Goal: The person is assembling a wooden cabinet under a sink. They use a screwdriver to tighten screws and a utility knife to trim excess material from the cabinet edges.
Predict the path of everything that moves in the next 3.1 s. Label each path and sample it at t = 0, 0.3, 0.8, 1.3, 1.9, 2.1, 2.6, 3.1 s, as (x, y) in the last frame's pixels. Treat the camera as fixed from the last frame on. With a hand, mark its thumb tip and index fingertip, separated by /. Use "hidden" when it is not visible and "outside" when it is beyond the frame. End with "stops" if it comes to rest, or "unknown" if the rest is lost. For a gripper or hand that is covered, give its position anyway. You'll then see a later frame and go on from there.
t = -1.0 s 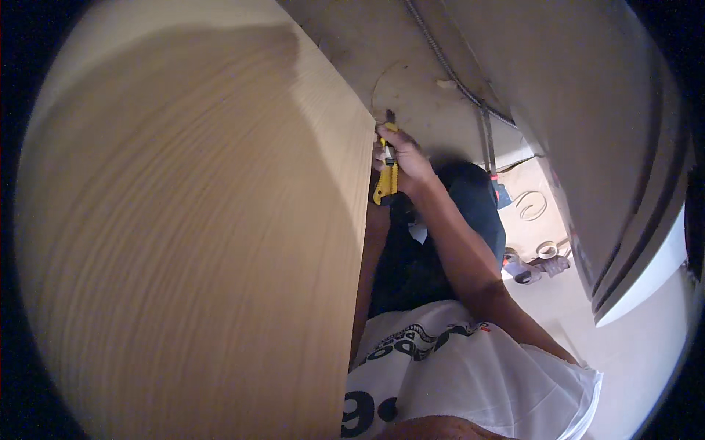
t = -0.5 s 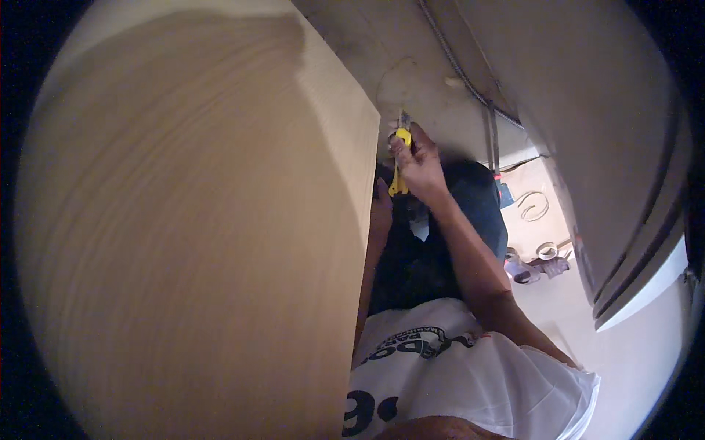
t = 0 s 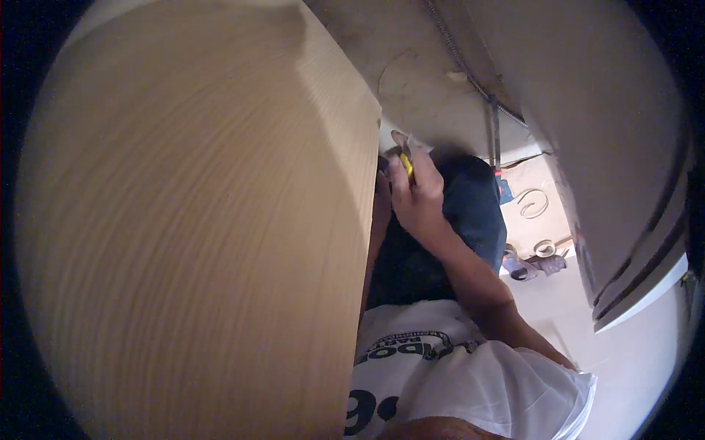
yellow utility knife: (407, 165) (391, 176) (390, 191) (384, 230) (388, 200) (402, 175) (404, 138) (532, 187)
left hand: (382, 177)/(345, 164) (383, 178)/(346, 166) (382, 179)/(346, 168) (380, 182)/(346, 171) (381, 174)/(349, 164) (382, 175)/(349, 165) (377, 174)/(346, 166) (370, 169)/(333, 163)
right hand: (394, 166)/(396, 135) (381, 172)/(379, 141) (380, 185)/(378, 154) (374, 225)/(370, 183) (379, 192)/(377, 164) (394, 178)/(394, 161) (404, 153)/(407, 129) (511, 183)/(525, 172)

